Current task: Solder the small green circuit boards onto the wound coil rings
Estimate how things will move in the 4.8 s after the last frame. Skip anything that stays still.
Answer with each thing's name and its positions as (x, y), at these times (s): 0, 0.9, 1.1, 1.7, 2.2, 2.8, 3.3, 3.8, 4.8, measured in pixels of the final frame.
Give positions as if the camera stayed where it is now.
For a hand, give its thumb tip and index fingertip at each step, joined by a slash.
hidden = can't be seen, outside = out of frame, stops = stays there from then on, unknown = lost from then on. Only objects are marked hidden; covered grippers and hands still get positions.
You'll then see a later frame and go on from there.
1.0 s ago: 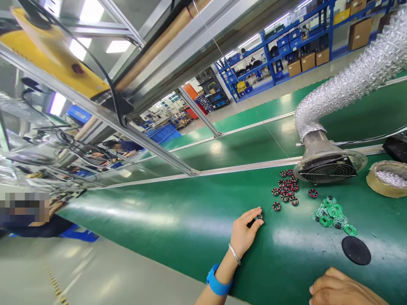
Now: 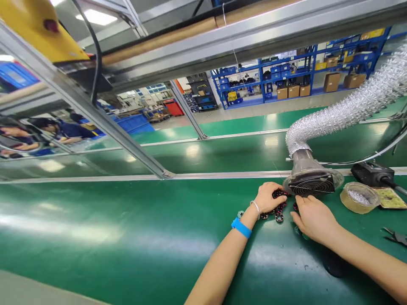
soldering iron: (388, 181) (388, 181) (388, 181) outside outside outside (373, 238) (390, 235) (399, 230)
wound coil ring: hidden hidden hidden (295, 245) (335, 259) (334, 255) (336, 263) (334, 257) (338, 260)
pile of wound coil rings: (277, 205) (283, 224) (278, 221) (273, 222) stops
left hand: (286, 199)/(286, 192) (296, 260)/(290, 224) (292, 249)/(296, 244) (291, 251)/(297, 242) (329, 256)/(344, 259) (332, 265)/(344, 251) (334, 265)/(346, 262) (333, 265)/(337, 272) (330, 255)/(333, 258)
right hand: (295, 212)/(296, 204) (336, 237)/(323, 228) (375, 234)/(368, 223) (394, 185)/(395, 181) outside (359, 257)/(356, 246) (347, 270)/(342, 254) (346, 272)/(344, 270) (348, 254)/(345, 243)

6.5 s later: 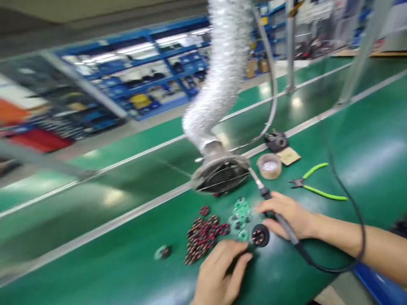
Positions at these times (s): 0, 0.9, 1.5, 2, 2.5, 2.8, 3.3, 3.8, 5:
soldering iron: (278, 215) (268, 232) (267, 232) (268, 232) (267, 235) (271, 232) (279, 249) (276, 256) (275, 231)
left hand: (244, 260)/(247, 250) (243, 246)/(250, 248) (246, 247)/(249, 249) (252, 244)/(254, 248) (248, 240)/(250, 245) (246, 245)/(250, 248) stops
right hand: (263, 223)/(255, 215) (260, 245)/(249, 237) (261, 242)/(248, 240) (262, 242)/(247, 240) (261, 240)/(244, 243) (266, 235)/(249, 237) (276, 243)/(266, 248) (272, 248)/(263, 256) (269, 236)/(255, 225)

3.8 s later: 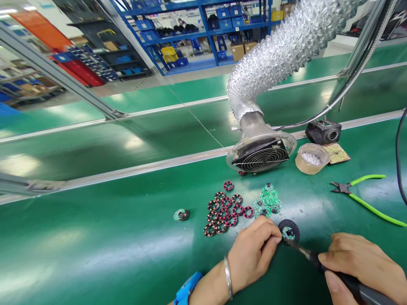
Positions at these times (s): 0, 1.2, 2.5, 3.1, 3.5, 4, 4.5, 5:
soldering iron: (343, 278) (346, 247) (344, 259) (345, 265) (350, 262) (326, 236) (321, 236) (312, 248)
left hand: (276, 238)/(281, 244) (275, 238)/(283, 245) (276, 241)/(279, 246) (277, 239)/(280, 245) (276, 240)/(279, 245) (290, 245)/(287, 232) (287, 244)/(292, 245) (279, 241)/(282, 248)
right hand: (333, 263)/(323, 270) (329, 246)/(314, 228) (328, 254)/(307, 236) (332, 258)/(319, 259) (340, 266)/(324, 257) (306, 231)/(297, 228) (305, 230)/(294, 226) (302, 244)/(288, 244)

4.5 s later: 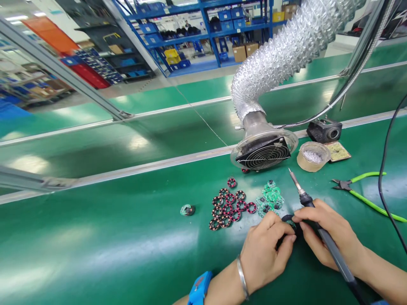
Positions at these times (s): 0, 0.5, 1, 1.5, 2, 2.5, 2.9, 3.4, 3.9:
soldering iron: (321, 229) (313, 240) (330, 238) (344, 254) (343, 257) (348, 252) (331, 233) (309, 234) (315, 232)
left hand: (289, 238)/(294, 239) (281, 235)/(284, 242) (277, 234)/(282, 242) (276, 235)/(281, 241) (277, 234)/(281, 242) (277, 234)/(281, 242) (277, 234)/(283, 242) (280, 234)/(284, 242) (285, 233)/(291, 236)
right hand: (306, 224)/(295, 220) (303, 237)/(289, 236) (317, 237)/(302, 218) (331, 251)/(317, 248) (335, 258)/(320, 256) (340, 253)/(322, 245) (316, 232)/(302, 219) (297, 235)/(285, 224) (303, 234)/(294, 223)

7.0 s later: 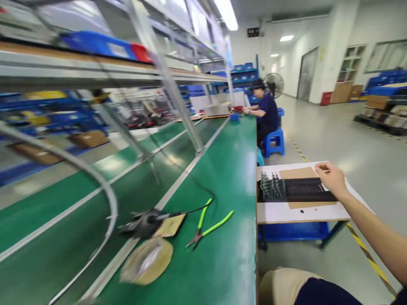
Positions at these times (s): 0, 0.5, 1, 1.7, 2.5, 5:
white paper slip: hidden (333, 184) (260, 230) (236, 254) (250, 283) (311, 189)
right hand: (312, 170)/(313, 169) (337, 174)/(339, 170) (271, 228)/(276, 229) (248, 245)/(249, 250) (242, 262)/(231, 276) (305, 184)/(306, 183)

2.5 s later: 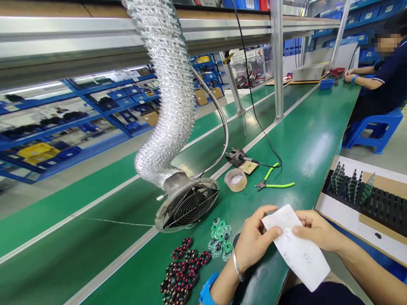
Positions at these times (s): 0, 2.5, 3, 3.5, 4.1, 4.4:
white paper slip: (296, 246) outside (404, 218) (348, 224) (283, 212) (284, 215)
right hand: (295, 227)/(280, 227) (402, 208)/(405, 207) (394, 207)/(400, 206) (337, 209)/(345, 216) (293, 210)/(294, 222) (291, 219)/(294, 228)

